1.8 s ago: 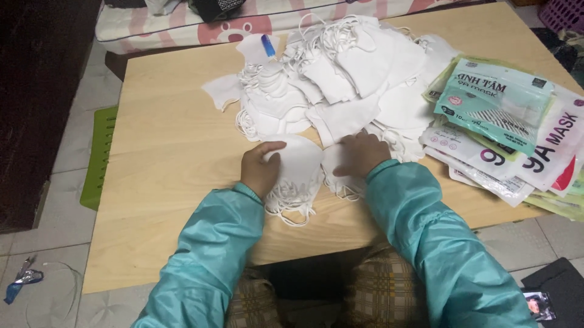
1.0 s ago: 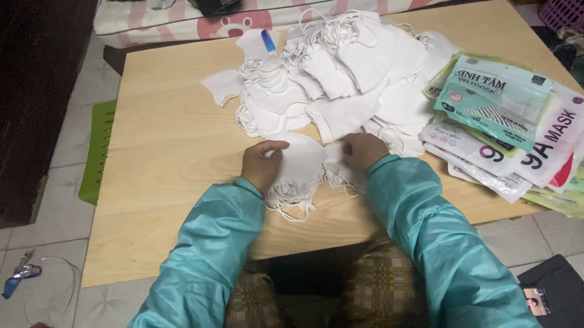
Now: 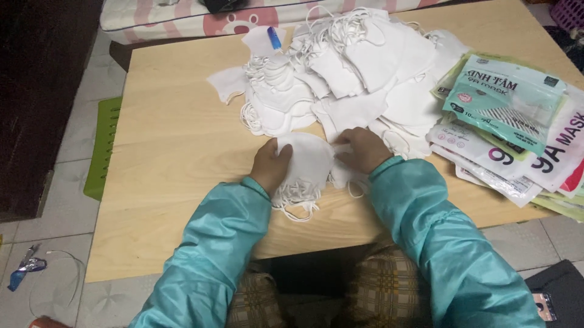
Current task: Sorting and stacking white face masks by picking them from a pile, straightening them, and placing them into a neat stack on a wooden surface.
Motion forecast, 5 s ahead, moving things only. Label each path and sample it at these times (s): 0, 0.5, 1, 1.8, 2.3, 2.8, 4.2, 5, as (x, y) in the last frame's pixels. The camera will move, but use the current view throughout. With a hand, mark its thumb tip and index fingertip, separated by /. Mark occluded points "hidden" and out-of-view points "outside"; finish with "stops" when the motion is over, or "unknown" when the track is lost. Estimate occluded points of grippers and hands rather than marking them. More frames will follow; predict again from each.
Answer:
stack of white face masks: (302, 171) (302, 171) (306, 170) (302, 169) (298, 186) (303, 177) (303, 187) (295, 166)
bunch of white face masks: hidden hidden hidden hidden hidden hidden (306, 154) (248, 118)
white face mask: hidden hidden (347, 167) (351, 141) (320, 159) (307, 162) hidden hidden
left hand: (290, 145)/(292, 145) (287, 147)/(282, 145) (287, 139)/(280, 133) (278, 141)/(283, 138) (296, 135)/(302, 139) (292, 135)/(298, 139) (277, 131)/(281, 144) (242, 151)/(236, 125)
right hand: (341, 155)/(339, 142) (349, 160)/(352, 150) (353, 161)/(351, 153) (360, 134)/(363, 128) (325, 154)/(327, 132) (319, 142)/(313, 138) (328, 136)/(325, 130) (271, 200)/(262, 165)

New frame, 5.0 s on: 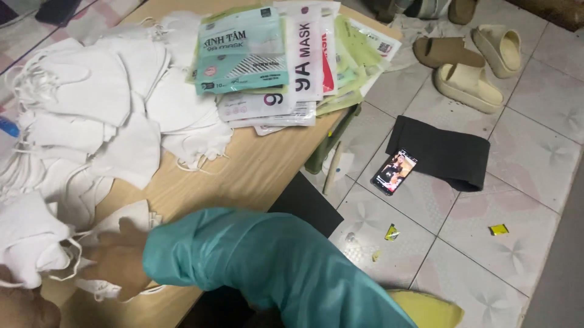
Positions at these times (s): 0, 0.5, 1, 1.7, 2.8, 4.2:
stack of white face masks: (123, 246) (173, 176) (153, 210) stops
bunch of white face masks: (32, 239) (67, 245) (87, 246) (79, 252) (79, 246) (96, 250)
left hand: (58, 275)/(22, 257) (47, 274)/(20, 252) (48, 264)/(50, 247) (38, 257)/(48, 249) (42, 263)/(28, 253) (15, 237)/(60, 229)
right hand: (125, 297)/(81, 277) (160, 211)/(148, 206) (156, 197)/(157, 181) (142, 188)/(129, 183) (159, 196)/(152, 189) (111, 215)/(107, 214)

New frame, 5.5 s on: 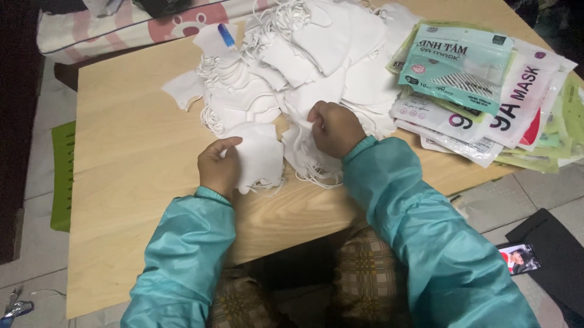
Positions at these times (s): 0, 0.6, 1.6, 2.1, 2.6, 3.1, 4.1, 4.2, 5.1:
bunch of white face masks: (257, 159) (258, 160) (264, 166) (267, 163) (267, 163) (264, 163) (263, 170) stops
white face mask: hidden hidden (310, 103) (314, 107) (319, 104) (314, 138) (286, 132) (279, 137) (263, 160)
left hand: (231, 152)/(239, 142) (230, 142)/(233, 139) (243, 133)/(253, 145) (238, 144)/(243, 149) (239, 147)/(241, 143) (238, 151)/(241, 142) (234, 151)/(243, 141) (237, 147)/(242, 141) (242, 146)/(244, 147)
right hand: (319, 124)/(313, 120) (301, 145)/(300, 135) (286, 156)/(281, 147) (323, 111)/(340, 105) (336, 99)/(340, 98) (330, 127)/(332, 119) (310, 117)/(309, 103) (305, 121)/(302, 106) (277, 142)/(274, 132)

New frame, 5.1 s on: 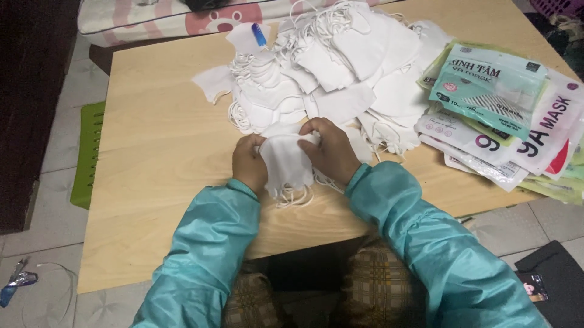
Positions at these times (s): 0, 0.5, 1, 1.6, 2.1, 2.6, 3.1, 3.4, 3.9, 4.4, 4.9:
white face mask: hidden hidden hidden (327, 150) (319, 144) (287, 155) (288, 155) (288, 155) hidden hidden hidden
left hand: (267, 143)/(268, 145) (255, 136)/(260, 135) (274, 144)/(270, 119) (262, 150)/(272, 140) (266, 137)/(272, 139) (262, 146)/(263, 137) (260, 147)/(269, 138) (261, 148)/(269, 139) (278, 139)/(276, 145) (261, 150)/(266, 134) (272, 135)/(272, 145)
right hand: (304, 143)/(302, 133) (324, 132)/(322, 112) (325, 142)/(325, 124) (331, 164)/(335, 146) (332, 132)/(324, 122) (328, 154)/(321, 135) (329, 171)/(331, 151) (336, 158)/(335, 148) (289, 166)/(286, 162) (333, 163)/(333, 149) (310, 146)/(313, 141)

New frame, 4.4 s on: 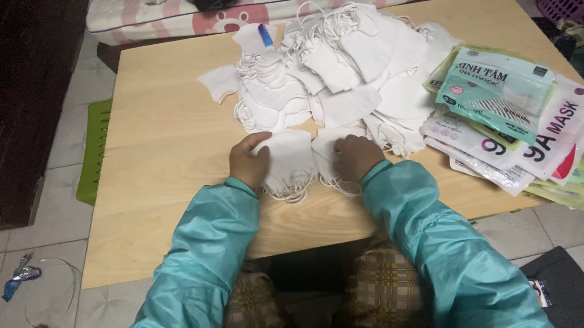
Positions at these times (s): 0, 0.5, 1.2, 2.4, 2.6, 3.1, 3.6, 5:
left hand: (265, 150)/(271, 134) (277, 135)/(277, 145) (262, 148)/(265, 145) (262, 148)/(268, 136) (260, 149)/(268, 139) (282, 140)/(281, 141) (264, 146)/(263, 126) (261, 152)/(265, 133)
right hand: (337, 164)/(338, 150) (315, 146)/(318, 141) (336, 156)/(336, 148) (322, 172)/(325, 154) (328, 153)/(330, 151) (294, 167)/(290, 156) (339, 161)/(335, 155) (341, 165)/(331, 156)

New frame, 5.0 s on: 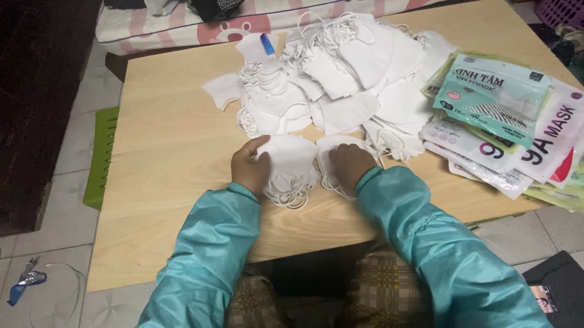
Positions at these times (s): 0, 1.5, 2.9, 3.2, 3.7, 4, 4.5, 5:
bunch of white face masks: (291, 168) (289, 168) (289, 170) (287, 171) (268, 164) (268, 164) (278, 172) (274, 175)
white face mask: hidden (336, 159) (322, 134) (328, 143) (279, 153) (269, 156) (279, 162) hidden
left hand: (264, 157)/(267, 138) (262, 152)/(261, 151) (267, 150)/(268, 147) (268, 151)/(268, 148) (257, 152)/(236, 152) (249, 160)/(237, 127) (258, 165)/(264, 151) (253, 161)/(257, 153)
right hand: (342, 169)/(332, 160) (335, 167)/(333, 159) (345, 115)/(337, 108) (342, 115)/(335, 109) (274, 174)/(273, 171) (311, 172)/(307, 165) (324, 165)/(323, 159) (271, 176)/(260, 164)

